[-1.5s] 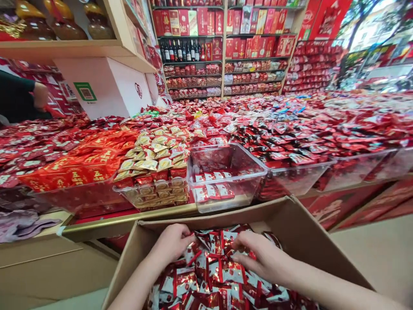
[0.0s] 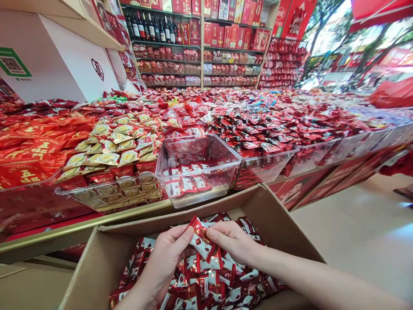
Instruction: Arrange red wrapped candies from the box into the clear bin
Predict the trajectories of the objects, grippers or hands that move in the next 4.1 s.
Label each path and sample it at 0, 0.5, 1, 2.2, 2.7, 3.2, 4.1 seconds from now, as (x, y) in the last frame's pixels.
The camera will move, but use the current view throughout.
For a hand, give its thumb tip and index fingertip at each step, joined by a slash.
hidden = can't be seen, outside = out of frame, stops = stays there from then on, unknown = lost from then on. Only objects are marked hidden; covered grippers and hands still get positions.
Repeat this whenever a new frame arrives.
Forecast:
red and white wrapped candy: (201, 239) (196, 237) (194, 154) hidden hidden hidden hidden
left hand: (199, 227)/(206, 227) (202, 234)/(202, 230) (185, 227)/(191, 229) (190, 262)/(194, 254) (193, 286)/(196, 276) (190, 300)/(194, 288) (213, 249)/(210, 255)
right hand: (208, 232)/(217, 249) (207, 246)/(204, 239) (207, 165)/(208, 164) (201, 174)/(205, 173) unknown

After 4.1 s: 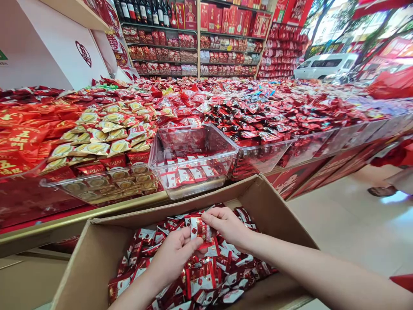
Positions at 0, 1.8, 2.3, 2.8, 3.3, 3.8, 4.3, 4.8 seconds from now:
red and white wrapped candy: (199, 228) (174, 159) (172, 160) stops
red and white wrapped candy: hidden hidden hidden hidden (190, 228) (195, 222) (192, 214) (199, 223)
left hand: (208, 238)/(205, 244) (191, 237)/(195, 235) unknown
right hand: (202, 215)/(208, 230) (160, 150)/(164, 154) unknown

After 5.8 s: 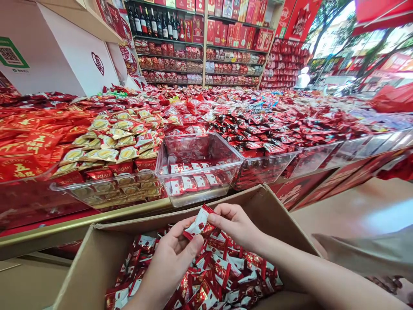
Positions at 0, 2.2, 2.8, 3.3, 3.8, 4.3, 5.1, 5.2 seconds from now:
red and white wrapped candy: (199, 223) (190, 167) hidden hidden hidden hidden hidden hidden
red and white wrapped candy: hidden hidden hidden hidden (201, 256) (200, 237) hidden hidden
right hand: (208, 218)/(217, 227) (185, 169)/(189, 167) (177, 155)/(178, 152) (212, 257)/(213, 258) (206, 293)/(207, 281) (204, 227)/(208, 238) (219, 249)/(220, 248) (216, 250)/(218, 249)

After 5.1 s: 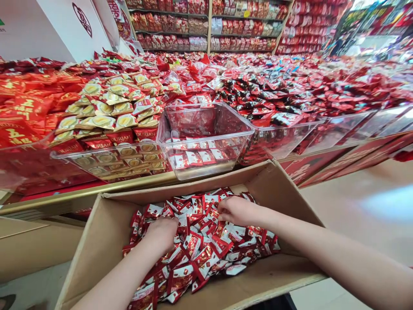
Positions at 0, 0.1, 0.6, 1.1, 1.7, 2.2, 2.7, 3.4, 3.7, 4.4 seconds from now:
red and white wrapped candy: hidden hidden (211, 215) (212, 210) (209, 210) (206, 204) (201, 200) (198, 202) (198, 205) (198, 189)
left hand: (182, 230)/(179, 230) (184, 237)/(181, 232) (210, 205)/(215, 217) (205, 198)/(206, 209) (204, 195)/(201, 207) (206, 196)/(211, 205) (195, 189)/(200, 197) (200, 198)/(202, 197) (191, 189)/(199, 194) (169, 186)/(187, 183)
right hand: (221, 218)/(222, 217) (219, 219)/(220, 218) (211, 194)/(221, 208) (218, 186)/(224, 200) (214, 188)/(221, 204) (215, 187)/(217, 201) (212, 189)/(216, 200) (209, 198)/(210, 198) (211, 196)/(215, 201) (215, 186)/(218, 187)

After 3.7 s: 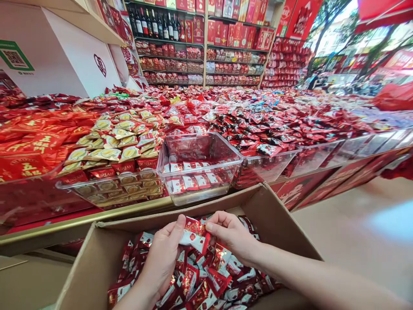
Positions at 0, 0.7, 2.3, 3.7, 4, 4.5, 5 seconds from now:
red and white wrapped candy: (195, 234) (195, 218) hidden hidden hidden hidden hidden
red and white wrapped candy: hidden hidden hidden (198, 224) (198, 230) (205, 228) (212, 240)
left hand: (188, 217)/(196, 222) (168, 215)/(185, 210) (177, 252)/(182, 246) (204, 236)/(199, 220) (210, 244)/(212, 264) (204, 236)/(203, 254) (209, 242)/(198, 267)
right hand: (207, 224)/(211, 228) (210, 215)/(213, 216) unknown

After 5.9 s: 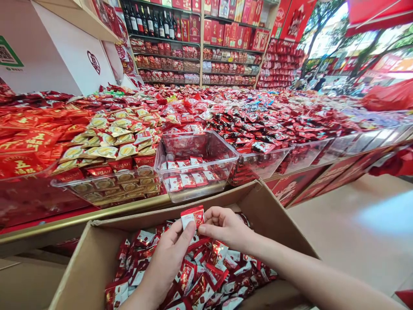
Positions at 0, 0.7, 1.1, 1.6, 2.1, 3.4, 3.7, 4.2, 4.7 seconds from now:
red and white wrapped candy: (193, 221) (181, 152) (195, 160) (197, 162) (188, 163) (204, 160) stops
red and white wrapped candy: hidden hidden hidden hidden hidden hidden (204, 236) (197, 218) (208, 238)
left hand: (196, 222)/(202, 217) (167, 214)/(189, 223) (177, 218)/(193, 232) (179, 219)/(195, 236) (186, 224)/(198, 237) (209, 262)/(210, 262) (210, 239)/(211, 231) (198, 222)/(195, 215) (185, 234)/(186, 238)
right hand: (198, 230)/(203, 226) (198, 166)/(196, 165) (204, 157)/(202, 157) (205, 164)/(201, 163) (197, 167)/(188, 161) (199, 270)/(195, 252) (202, 216)/(214, 229) (207, 210)/(207, 214) (212, 230)/(211, 230)

